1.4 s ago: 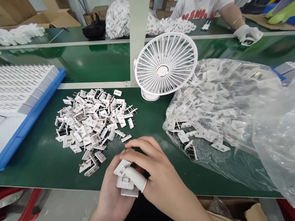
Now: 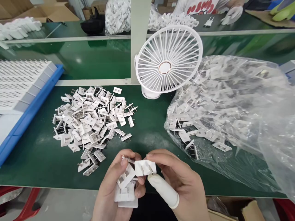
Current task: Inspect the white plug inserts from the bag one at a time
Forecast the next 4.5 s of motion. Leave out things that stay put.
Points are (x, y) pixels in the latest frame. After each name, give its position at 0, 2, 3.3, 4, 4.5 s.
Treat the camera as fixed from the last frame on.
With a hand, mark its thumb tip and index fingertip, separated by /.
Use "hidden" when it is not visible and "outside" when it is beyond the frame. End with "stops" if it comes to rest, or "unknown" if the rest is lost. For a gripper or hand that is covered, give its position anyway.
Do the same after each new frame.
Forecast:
bunch of white plug inserts: (125, 188) hidden (131, 190) (133, 187) (127, 175)
white plug insert: (145, 168) (123, 127) stops
white plug insert: hidden (134, 178) (144, 176) (146, 171) (148, 168)
right hand: (147, 173)/(145, 161) (146, 178)/(143, 190) (141, 188)/(143, 182) (152, 171)/(149, 168) (149, 177)/(150, 167)

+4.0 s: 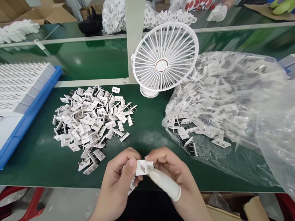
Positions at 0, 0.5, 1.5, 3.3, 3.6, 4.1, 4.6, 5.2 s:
bunch of white plug inserts: (131, 184) (125, 173) (130, 176) (106, 159) (133, 164) outside outside (117, 164)
white plug insert: (144, 168) (145, 165) (174, 156) (198, 164) stops
white plug insert: hidden hidden hidden hidden (140, 148) (211, 177) (197, 177) hidden
left hand: (136, 153)/(145, 170) (142, 162)/(147, 167) (134, 149)/(142, 156) (113, 124)/(122, 146) (131, 117)/(149, 125) (216, 188)/(206, 210) (194, 179)/(194, 210) (117, 129)/(128, 140)
right hand: (149, 167)/(147, 165) (147, 173)/(147, 164) (180, 165)/(170, 152) (199, 127)/(169, 140) (160, 153)/(146, 145) (220, 161)/(207, 175) (230, 153)/(191, 162) (185, 151)/(169, 145)

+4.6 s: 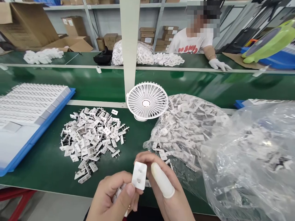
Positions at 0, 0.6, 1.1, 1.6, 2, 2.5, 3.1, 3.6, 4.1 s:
bunch of white plug inserts: (121, 198) (104, 170) (121, 186) (115, 188) (115, 193) (117, 189) (121, 178) (118, 172) (118, 171)
white plug insert: hidden hidden (125, 176) (121, 175) (128, 170) (132, 169) (135, 164) (133, 161) (133, 161)
left hand: (136, 175)/(139, 196) (108, 145)/(115, 154) (122, 152)/(133, 155) (126, 153)/(132, 171) (127, 154)/(136, 170) (132, 164)/(142, 159) (133, 163)/(132, 181) (131, 161)/(128, 183) (130, 160)/(130, 179)
right hand: (150, 164)/(140, 169) (147, 165)/(139, 160) (130, 172)/(128, 173) (130, 166)/(125, 168) (137, 158)/(136, 169) (148, 158)/(144, 162) (145, 150)/(141, 165) (133, 163)/(132, 165) (137, 162)/(133, 166)

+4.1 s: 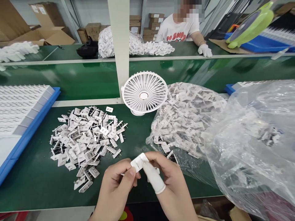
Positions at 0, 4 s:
white plug insert: (139, 162) (135, 201)
right hand: (145, 164)/(140, 169) (160, 206)/(128, 196)

